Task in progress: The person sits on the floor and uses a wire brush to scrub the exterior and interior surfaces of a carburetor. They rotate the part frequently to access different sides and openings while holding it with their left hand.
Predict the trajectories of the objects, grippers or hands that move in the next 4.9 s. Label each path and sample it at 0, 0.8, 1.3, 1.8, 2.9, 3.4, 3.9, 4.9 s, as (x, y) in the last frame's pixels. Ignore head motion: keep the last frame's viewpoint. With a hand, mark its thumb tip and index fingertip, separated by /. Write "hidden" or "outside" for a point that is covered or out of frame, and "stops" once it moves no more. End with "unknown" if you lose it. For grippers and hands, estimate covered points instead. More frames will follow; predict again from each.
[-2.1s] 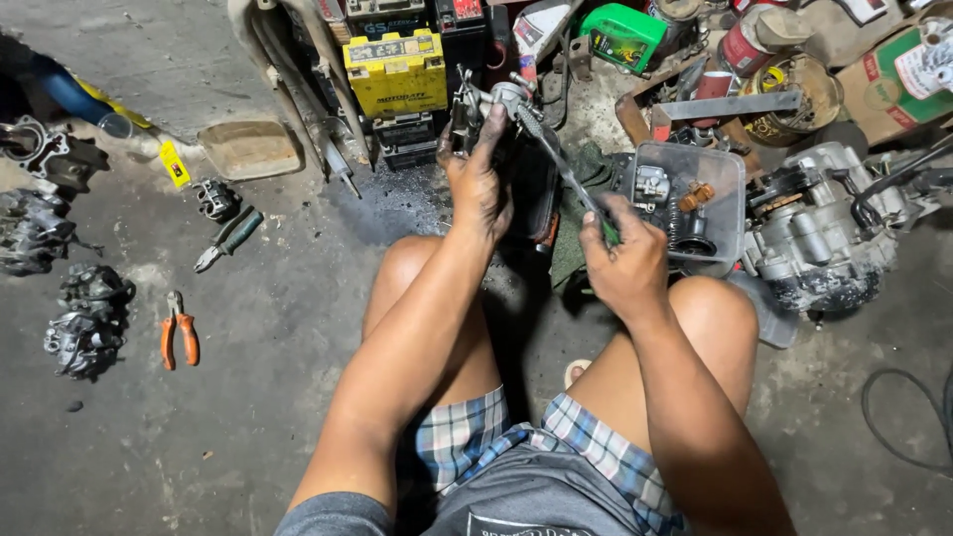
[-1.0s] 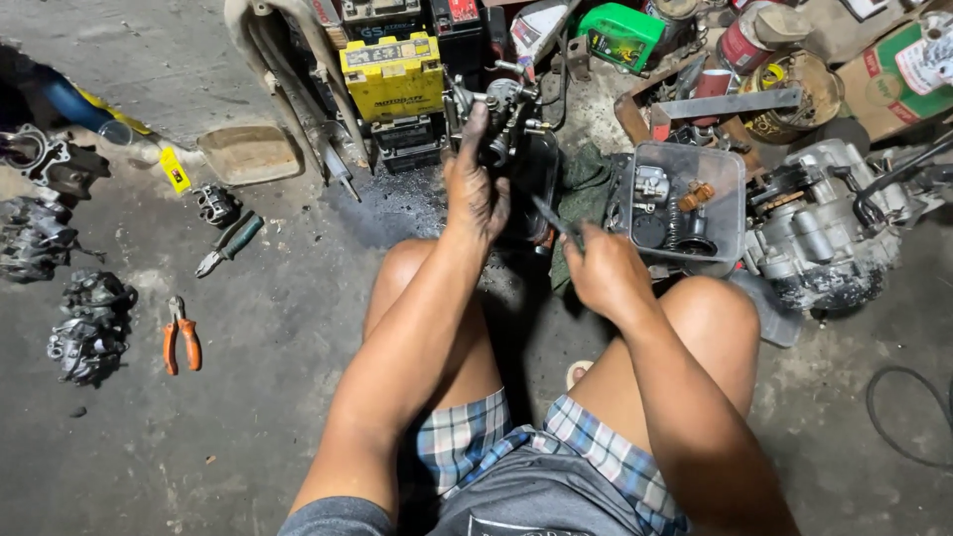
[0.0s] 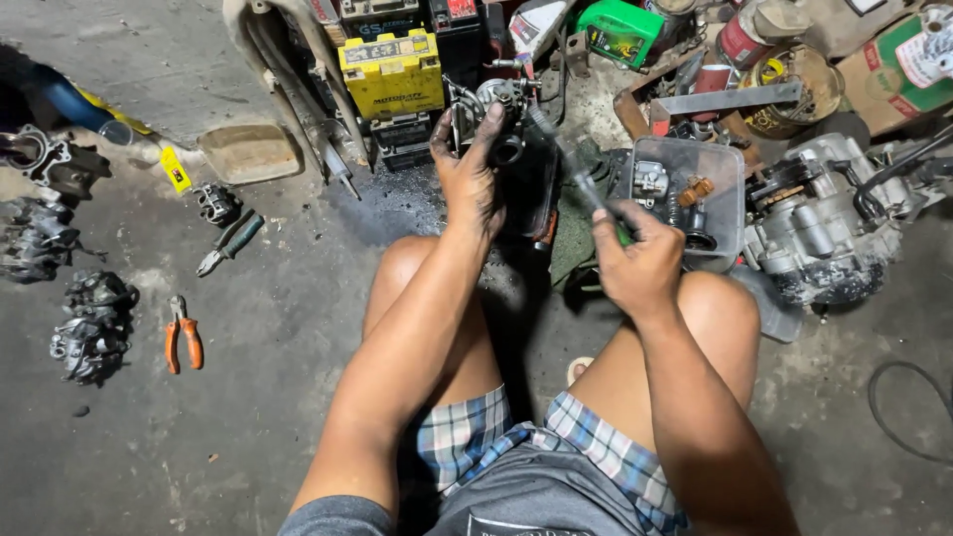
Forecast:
green-handled wire brush: (581, 176) (576, 172) (580, 190) (579, 186) (568, 196) (569, 187) (570, 186) (581, 190)
left hand: (496, 124)/(455, 114) (482, 114)/(481, 137) (451, 111)/(480, 108) (438, 114)/(467, 90) (500, 119)/(452, 109) (434, 113)/(471, 98) (447, 113)/(472, 124) (456, 110)/(482, 100)
right hand: (603, 218)/(605, 206) (597, 214)/(596, 200) (592, 225)/(601, 204) (603, 215)/(602, 201) (589, 220)/(585, 247) (595, 224)/(591, 228) (590, 223)/(599, 196) (611, 232)/(620, 204)

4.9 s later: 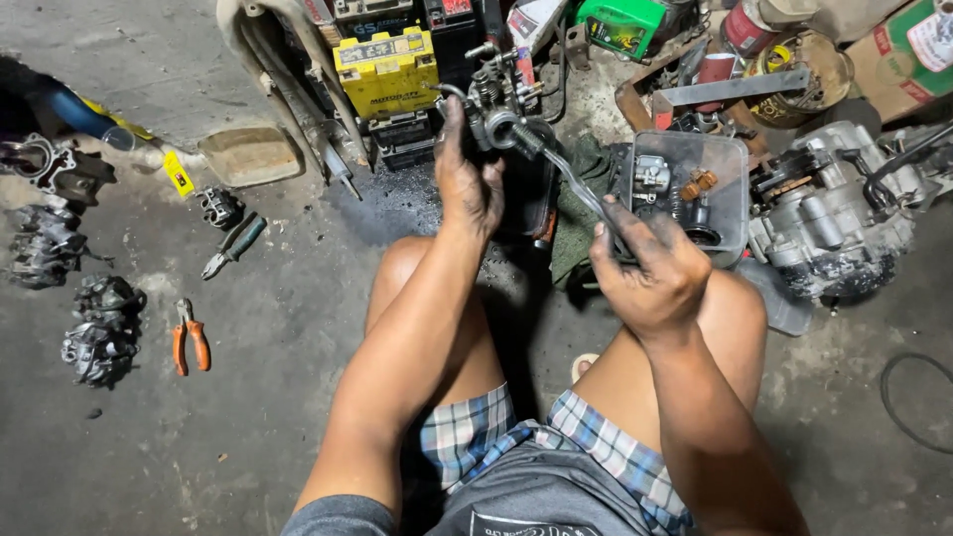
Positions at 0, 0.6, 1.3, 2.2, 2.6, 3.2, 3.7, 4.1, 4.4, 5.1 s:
metal carburetor: (488, 104) (483, 100) (475, 99) (475, 97) (466, 94) (470, 97) (467, 102) (466, 101) (469, 99) (473, 106)
green-handled wire brush: (576, 186) (581, 187) (559, 186) (588, 186) (587, 185) (556, 207) (574, 175) (579, 188) (560, 227) (573, 179)
left hand: (448, 109)/(476, 98) (441, 110)/(451, 109) (460, 111)/(437, 114) (430, 113)/(442, 87) (422, 112)/(432, 88) (450, 110)/(455, 114) (474, 109)/(432, 130) (459, 99)/(453, 118) (464, 100)/(446, 117) (495, 105)/(440, 121)
right hand: (607, 228)/(616, 199) (609, 232)/(617, 201) (585, 231)/(589, 204) (615, 219)/(620, 201) (617, 216)/(617, 201) (570, 224)/(576, 206) (604, 211)/(603, 191) (604, 217)/(601, 202) (567, 248)/(576, 232) (601, 209)/(597, 192)

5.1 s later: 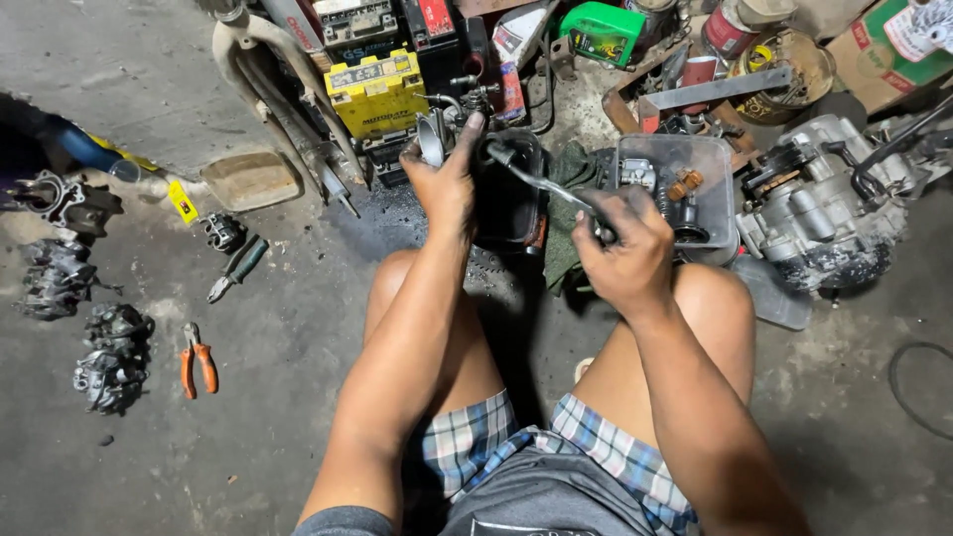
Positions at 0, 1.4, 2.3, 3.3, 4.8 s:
green-handled wire brush: (554, 188) (552, 206) (568, 202) (567, 169) (573, 171)
left hand: (477, 120)/(427, 138) (508, 133)/(435, 124) (513, 137)/(429, 119) (526, 145)/(445, 112) (522, 148)/(441, 118)
right hand: (583, 215)/(578, 199) (569, 225)/(579, 239) (594, 216)/(595, 227) (593, 198)/(585, 200) (610, 192)/(599, 200)

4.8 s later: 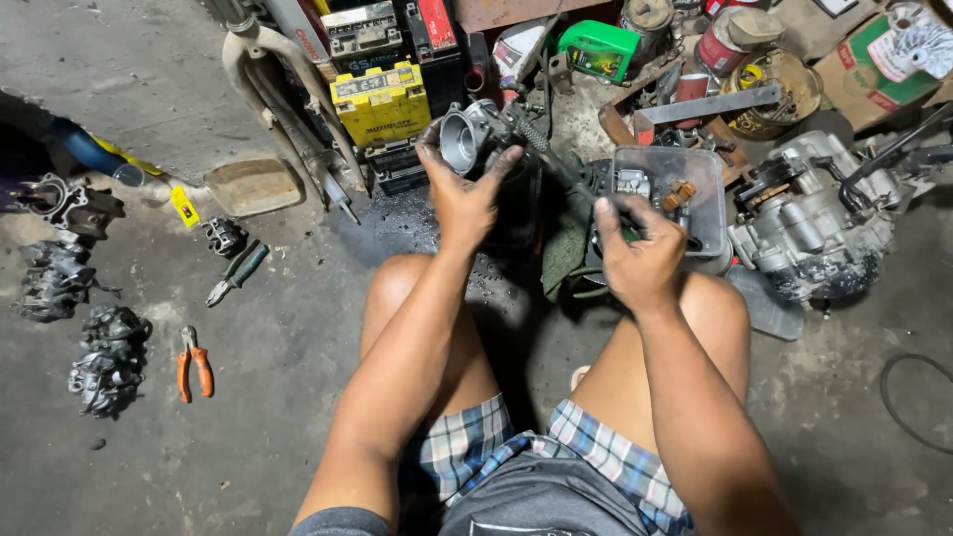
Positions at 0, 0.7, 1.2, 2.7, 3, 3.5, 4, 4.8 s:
metal carburetor: (476, 136) (486, 138) (497, 155) (475, 140) (468, 138) (472, 144) (475, 146) (481, 148)
green-handled wire brush: (573, 179) (583, 180) (582, 187) (545, 245) (581, 184) (575, 182) (590, 170) (584, 178)
left hand: (524, 155)/(446, 126) (458, 134)/(446, 143) (477, 132)/(469, 144) (427, 123)/(457, 118) (406, 121)/(453, 119) (406, 124)/(468, 119) (407, 120)/(473, 121) (431, 140)/(449, 120)
right hand: (609, 199)/(598, 207) (608, 201)/(599, 209) (610, 197)/(607, 209) (563, 263)/(566, 242) (601, 214)/(597, 201) (592, 205)/(597, 196) (608, 198)/(608, 191) (609, 208)/(617, 191)

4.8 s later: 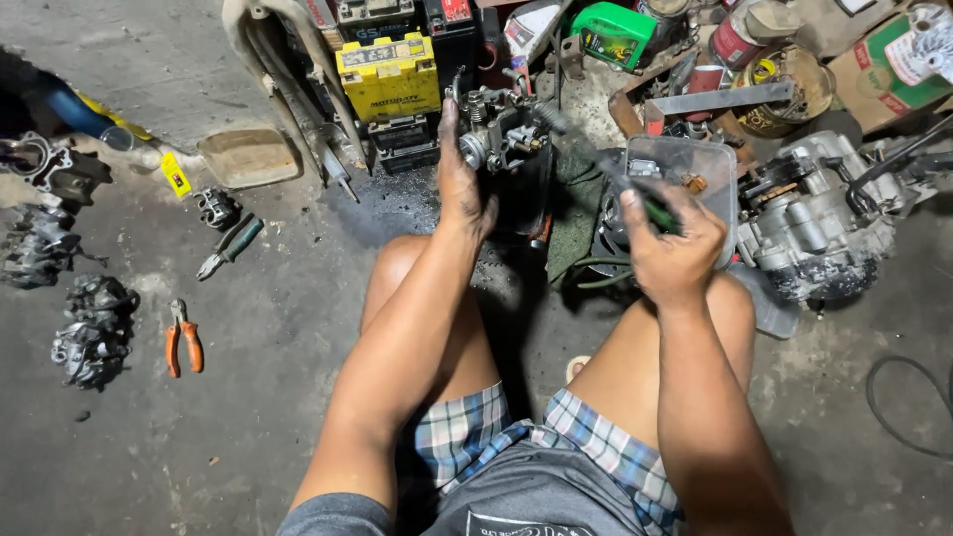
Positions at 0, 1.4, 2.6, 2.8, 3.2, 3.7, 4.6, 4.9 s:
metal carburetor: (496, 128) (479, 121) (476, 119) (477, 120) (478, 118) (492, 128) (504, 116) (501, 115)
green-handled wire brush: (605, 165) (611, 165) (588, 177) (585, 184) (588, 172) (593, 171) (612, 162) (617, 156)
left hand: (445, 117)/(462, 96) (423, 108)/(478, 110) (418, 103)/(472, 103) (417, 100)/(475, 99) (419, 99)/(475, 98) (431, 103)/(495, 96) (465, 120)/(483, 105) (465, 113)/(483, 96)
right hand: (629, 198)/(639, 181) (639, 196)/(632, 189) (618, 201)/(617, 194) (614, 204)/(614, 198) (618, 198)/(616, 189) (617, 200)/(618, 188) (639, 197)/(639, 193) (638, 194)/(639, 191)

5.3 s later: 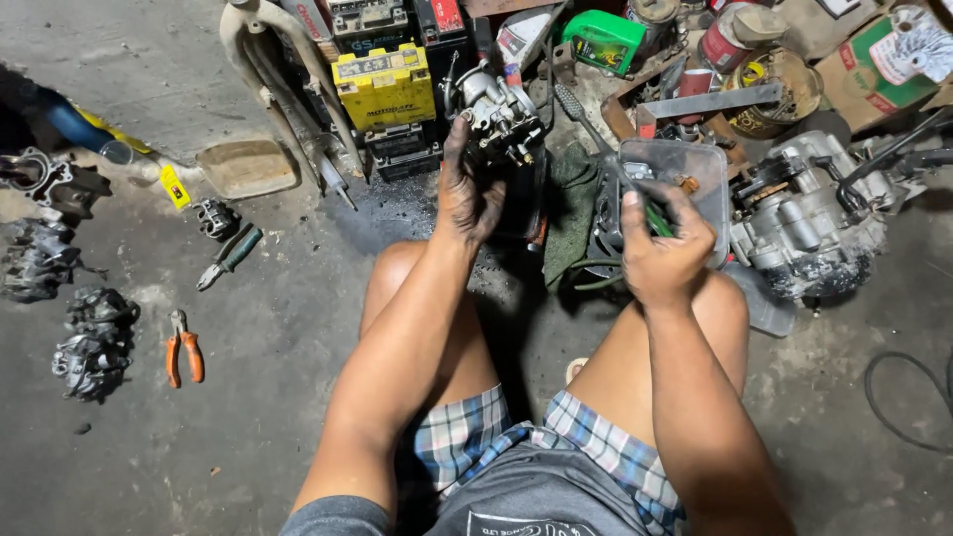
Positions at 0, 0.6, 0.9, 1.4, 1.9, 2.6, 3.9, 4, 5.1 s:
metal carburetor: (496, 115) (493, 108) (490, 108) (492, 112) (499, 114) (517, 126) (518, 132) (519, 133) (489, 115)
green-handled wire brush: (612, 158) (603, 168) (617, 160) (552, 238) (620, 151) (614, 164) (611, 167) (593, 182) (596, 185)
left hand: (462, 119)/(484, 102) (472, 120)/(466, 89) (475, 125)/(464, 99) (468, 125)/(468, 101) (470, 130)/(483, 101) (499, 144)/(483, 99) (493, 127)/(490, 104) (495, 129)/(492, 106) (453, 115)/(475, 100)
right hand: (634, 194)/(632, 192) (631, 199)/(630, 193) (638, 195)/(636, 189) (562, 257)/(568, 243) (645, 198)/(648, 181) (639, 207)/(643, 187) (639, 206)/(633, 193) (620, 210)/(614, 199) (616, 216)/(618, 197)

